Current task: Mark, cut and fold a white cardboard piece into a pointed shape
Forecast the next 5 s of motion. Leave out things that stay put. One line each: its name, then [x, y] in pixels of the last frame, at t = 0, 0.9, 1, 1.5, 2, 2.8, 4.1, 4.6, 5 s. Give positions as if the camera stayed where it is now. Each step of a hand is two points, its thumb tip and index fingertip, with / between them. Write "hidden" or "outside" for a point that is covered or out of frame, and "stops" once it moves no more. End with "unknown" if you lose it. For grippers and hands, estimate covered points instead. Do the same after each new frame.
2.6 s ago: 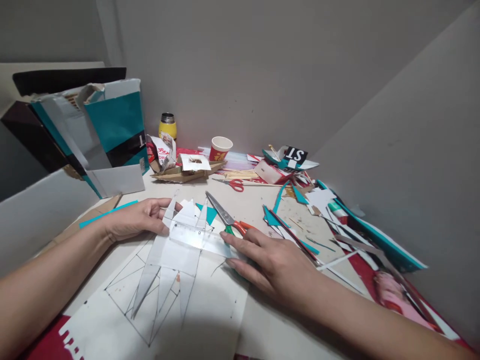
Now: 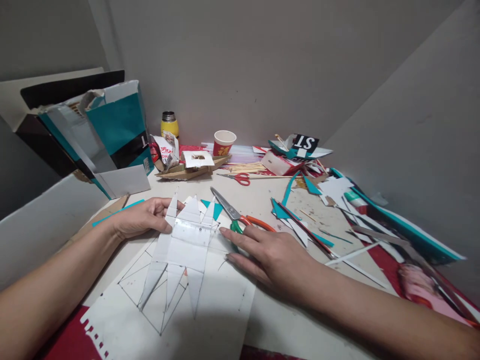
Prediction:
clear plastic ruler: [210, 238] [216, 230] [217, 230] [213, 238] [220, 238] [213, 285] [206, 282] stops
right hand: [233, 254]/[222, 232] [232, 255]/[223, 232] [232, 255]/[222, 232] [232, 255]/[222, 232] [239, 258]/[229, 233] [236, 302]/[220, 269] [228, 299]/[214, 274] stops

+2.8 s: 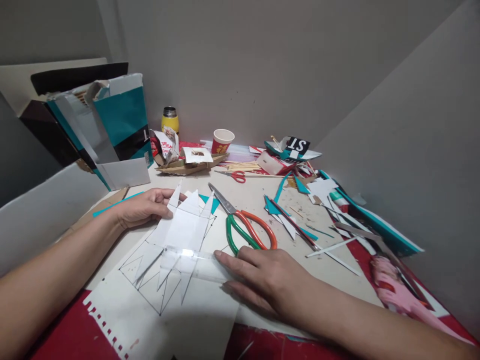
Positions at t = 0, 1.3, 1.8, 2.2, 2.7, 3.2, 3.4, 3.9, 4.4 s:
white cardboard cutout with pointed flaps: [181, 233] [181, 232] [181, 231] [181, 231] [182, 231] [182, 231] [181, 231] [178, 230] [178, 213]
clear plastic ruler: [210, 270] [203, 268] [202, 267] [201, 265] [203, 267] [202, 266] [205, 267] hidden hidden
left hand: [177, 219]/[191, 200] [176, 219]/[190, 201] [175, 219]/[190, 202] [174, 218]/[190, 202] [174, 218]/[192, 199] [173, 218]/[190, 199] [175, 217]/[189, 200] [183, 211]/[187, 201] [178, 195]/[176, 190]
right hand: [231, 284]/[216, 257] [223, 283]/[210, 262] [222, 282]/[210, 261] [222, 282]/[210, 261] [219, 283]/[210, 259] [217, 284]/[207, 258] [223, 289]/[210, 254] unknown

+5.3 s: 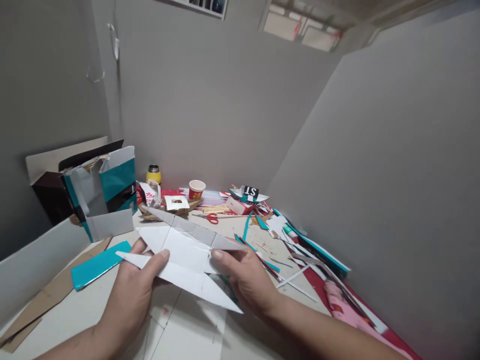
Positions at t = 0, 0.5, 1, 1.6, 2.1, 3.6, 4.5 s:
white cardboard cutout with pointed flaps: [186, 256] [198, 301] [187, 335] [186, 343] [195, 340] [163, 331] [163, 321]
clear plastic ruler: [203, 236] hidden hidden [223, 271] stops
left hand: [171, 246]/[169, 233] [174, 265]/[179, 263] [173, 304]/[159, 312] [180, 305]/[178, 313] [184, 311]/[187, 322] outside/[195, 354] outside
right hand: [213, 254]/[203, 245] [219, 282]/[211, 286] [211, 302]/[204, 292] [205, 311]/[210, 314] [206, 311]/[213, 316] [202, 315]/[201, 324] [198, 328]/[202, 342]

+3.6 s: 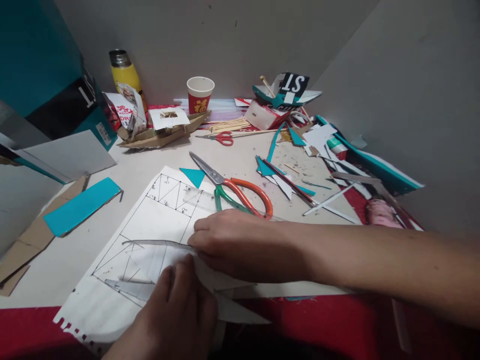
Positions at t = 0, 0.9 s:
left hand: [194, 312]/[204, 282] [196, 301]/[207, 295]
right hand: [209, 254]/[209, 261] [205, 266]/[211, 277]

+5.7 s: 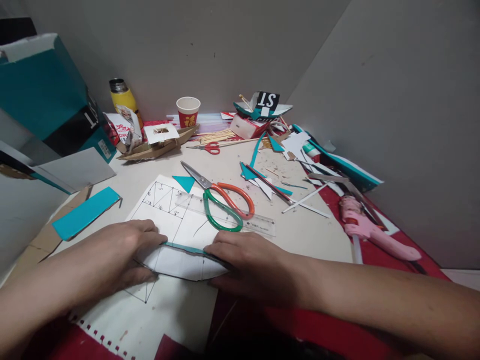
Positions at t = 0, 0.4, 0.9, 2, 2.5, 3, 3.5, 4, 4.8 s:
white cardboard cutout with pointed flaps: [183, 263] [186, 249] [187, 244] [189, 233] [196, 230] [194, 220] [192, 222] [192, 223] [194, 230]
right hand: [214, 282]/[210, 267] [219, 264]/[210, 249] [225, 262]/[214, 243] [227, 251]/[217, 228] [225, 244]/[217, 213] [223, 238]/[214, 209] [220, 241]/[213, 214] [218, 242]/[212, 216] [218, 250]/[209, 220]

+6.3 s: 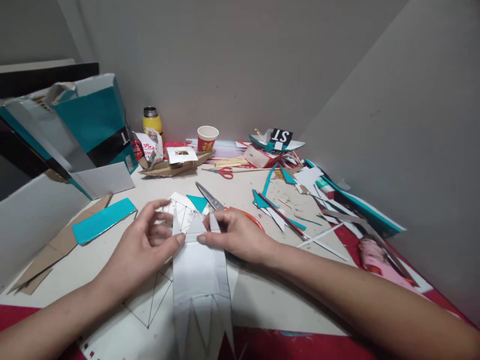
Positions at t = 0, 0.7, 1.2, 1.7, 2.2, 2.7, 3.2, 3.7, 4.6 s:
white cardboard cutout with pointed flaps: [199, 272] [196, 282] [192, 280] [189, 278] [191, 273] [194, 284] [198, 299] stops
left hand: [188, 237]/[177, 207] [191, 256]/[201, 247] [190, 252]/[198, 246] [191, 247]/[196, 243] [179, 218]/[195, 220] [187, 227]/[202, 220] [188, 230]/[206, 223] [190, 233]/[211, 228] [169, 218]/[193, 220]
right hand: [199, 242]/[208, 239] [202, 251]/[192, 253] [202, 249]/[197, 254] [202, 248]/[198, 255] [197, 243]/[202, 246] [197, 233]/[196, 249] [198, 238]/[186, 258] [198, 238]/[198, 271] [195, 240]/[181, 263]

